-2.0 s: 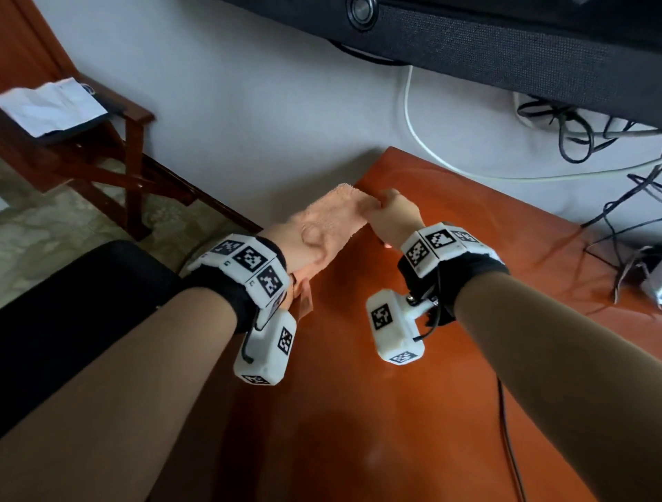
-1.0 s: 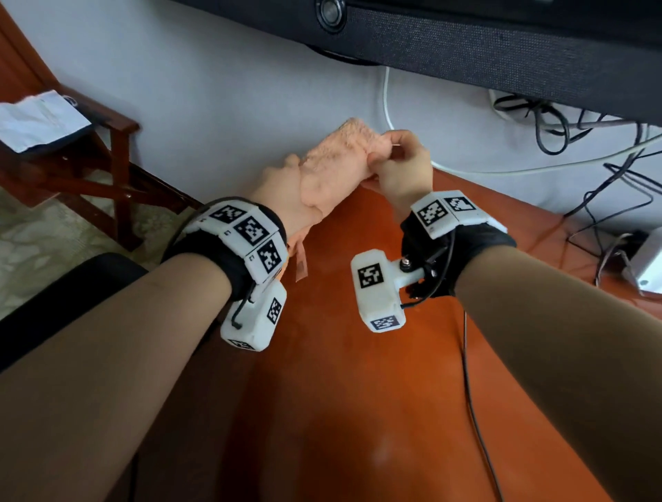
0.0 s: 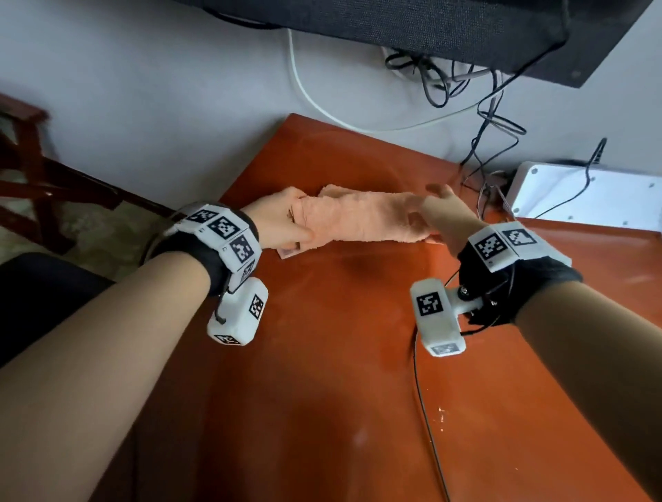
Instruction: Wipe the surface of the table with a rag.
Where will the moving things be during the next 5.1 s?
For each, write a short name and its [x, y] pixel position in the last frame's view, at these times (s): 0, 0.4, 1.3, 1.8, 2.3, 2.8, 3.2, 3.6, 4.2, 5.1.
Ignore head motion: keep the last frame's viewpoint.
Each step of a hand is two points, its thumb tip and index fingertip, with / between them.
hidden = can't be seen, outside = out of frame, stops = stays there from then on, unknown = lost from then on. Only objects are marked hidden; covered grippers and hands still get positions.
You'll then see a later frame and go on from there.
peach terry cloth rag: [357, 217] [359, 223] [353, 248] [357, 249] [357, 213] [349, 256] [345, 264] [365, 245] [384, 207] [387, 175]
left hand: [312, 235]/[309, 198] [320, 245]/[325, 225] [310, 199]/[320, 196] [332, 223]/[324, 212] [327, 225]/[333, 205] [313, 213]/[322, 196] [327, 281]/[331, 219] [353, 251]/[345, 205] [381, 216]/[367, 172] [379, 179]/[368, 144]
right hand: [407, 204]/[423, 190] [402, 222]/[403, 221] [381, 200]/[374, 197] [388, 206]/[391, 205] [404, 211]/[390, 187] [407, 226]/[392, 198] [352, 292]/[358, 234] [376, 257]/[375, 213] [395, 223]/[395, 180] [396, 186]/[396, 149]

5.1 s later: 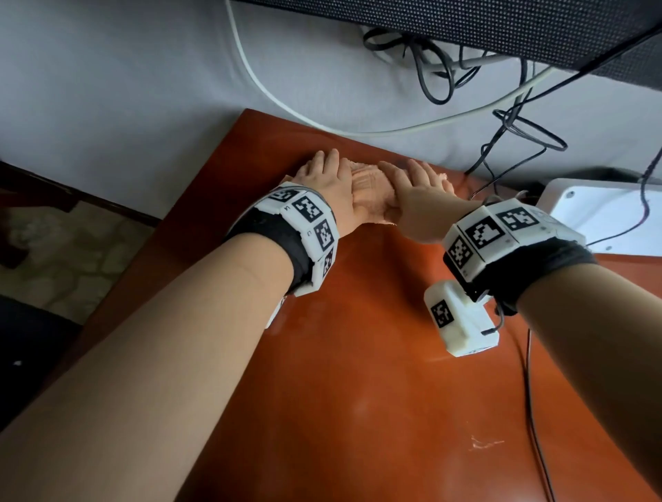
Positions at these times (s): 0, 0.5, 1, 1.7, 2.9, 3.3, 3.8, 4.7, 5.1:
peach terry cloth rag: [370, 194] [362, 181] [341, 165] [295, 158] [278, 196] [272, 176] [257, 161] [239, 164] [198, 179]
left hand: [361, 202]/[344, 152] [357, 192]/[336, 141] [345, 177]/[312, 131] [281, 170]/[263, 127] [260, 210]/[240, 166] [263, 189]/[230, 150] [254, 179]/[211, 149] [234, 188]/[213, 143] [211, 214]/[175, 187]
right hand: [384, 210]/[381, 158] [376, 195]/[375, 145] [355, 170]/[351, 133] [309, 161]/[305, 124] [299, 213]/[281, 162] [291, 191]/[269, 140] [281, 176]/[247, 130] [249, 150]/[276, 121] [208, 164]/[225, 127]

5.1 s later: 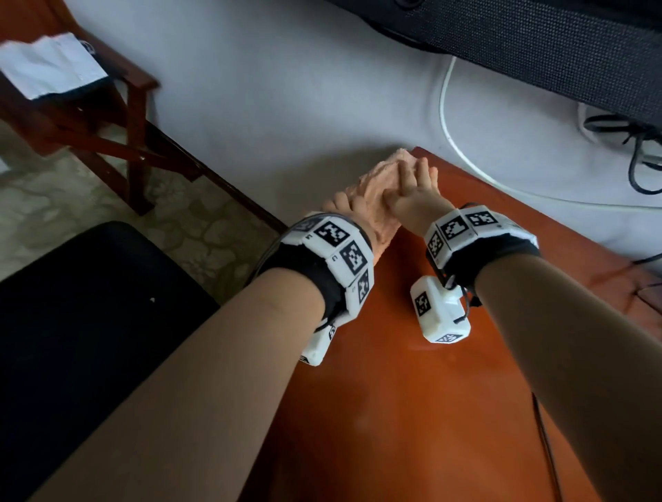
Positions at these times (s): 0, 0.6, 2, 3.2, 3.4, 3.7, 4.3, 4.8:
peach terry cloth rag: [374, 200] [341, 229] [281, 307] [267, 328] [272, 365] [270, 373] [283, 362] [319, 310]
left hand: [381, 234]/[353, 202] [338, 269]/[320, 242] [285, 366]/[263, 314] [288, 361]/[276, 297] [286, 367]/[270, 314] [276, 382]/[278, 302] [302, 382]/[273, 292] [338, 330]/[316, 248]
right hand: [387, 190]/[405, 160] [350, 219]/[363, 182] [308, 320]/[307, 267] [419, 375]/[375, 351] [342, 377]/[317, 340] [387, 365]/[411, 315] [548, 434]/[558, 413] [540, 420]/[549, 402]

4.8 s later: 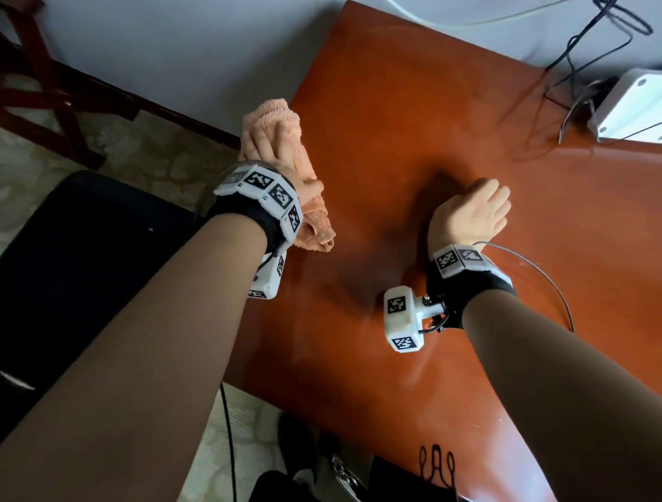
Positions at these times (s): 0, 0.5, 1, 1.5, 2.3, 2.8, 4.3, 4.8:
peach terry cloth rag: [294, 174] [291, 185] [285, 228] [286, 225] [401, 192] [493, 199] [481, 204] [491, 214]
left hand: [313, 184]/[276, 120] [308, 200]/[276, 134] [317, 243]/[285, 176] [320, 240]/[288, 172] [427, 208]/[425, 140] [510, 222]/[534, 163] [496, 220]/[524, 170] [495, 231]/[536, 191]
right hand: [468, 202]/[475, 192] [471, 202]/[480, 190] [470, 202]/[480, 188] [568, 271]/[576, 261] [598, 284]/[599, 277] [596, 281]/[598, 272] [599, 280]/[598, 276] [601, 285]/[599, 274]

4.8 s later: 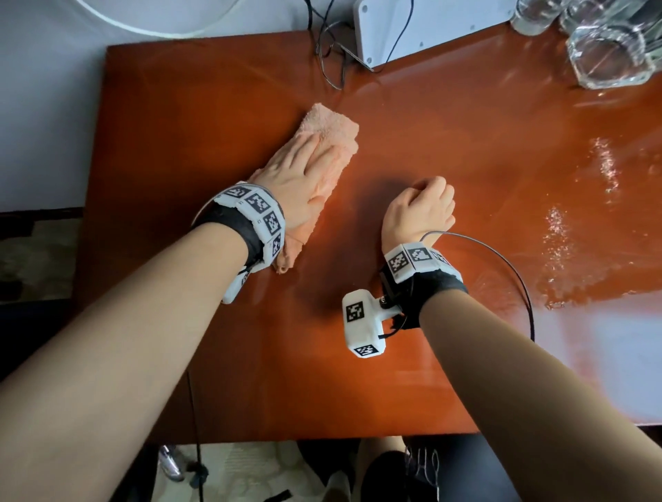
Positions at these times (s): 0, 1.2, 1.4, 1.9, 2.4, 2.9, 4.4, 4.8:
peach terry cloth rag: [308, 178] [428, 105] [447, 92] [480, 81] [491, 83] [453, 119] [476, 79] [480, 70]
left hand: [319, 191]/[333, 140] [431, 127]/[457, 79] [448, 116]/[480, 71] [478, 105]/[512, 63] [486, 115]/[522, 79] [452, 154]/[490, 118] [462, 105]/[493, 65] [472, 89]/[499, 60]
right hand: [421, 194]/[419, 185] [517, 166]/[509, 161] [512, 171]/[508, 162] [514, 171]/[510, 161] [514, 171]/[510, 162] [511, 175]/[508, 164] [502, 176]/[498, 169] [505, 172]/[499, 168]

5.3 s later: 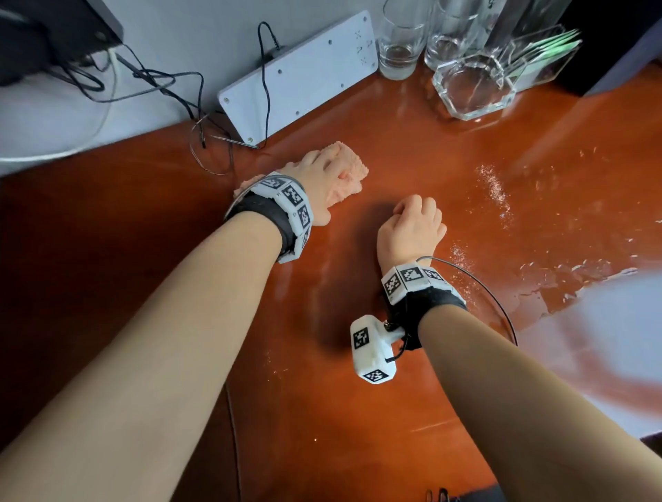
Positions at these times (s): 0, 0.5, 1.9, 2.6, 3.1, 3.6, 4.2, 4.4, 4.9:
peach terry cloth rag: [316, 178] [343, 130] [311, 180] [270, 252] [251, 231] [233, 255] [208, 312] [207, 320] [239, 244]
left hand: [316, 209]/[340, 165] [330, 131]/[354, 87] [314, 177]/[312, 162] [273, 271]/[290, 232] [244, 252]/[267, 203] [241, 275]/[262, 221] [216, 333]/[244, 280] [210, 339]/[244, 285] [235, 259]/[266, 215]

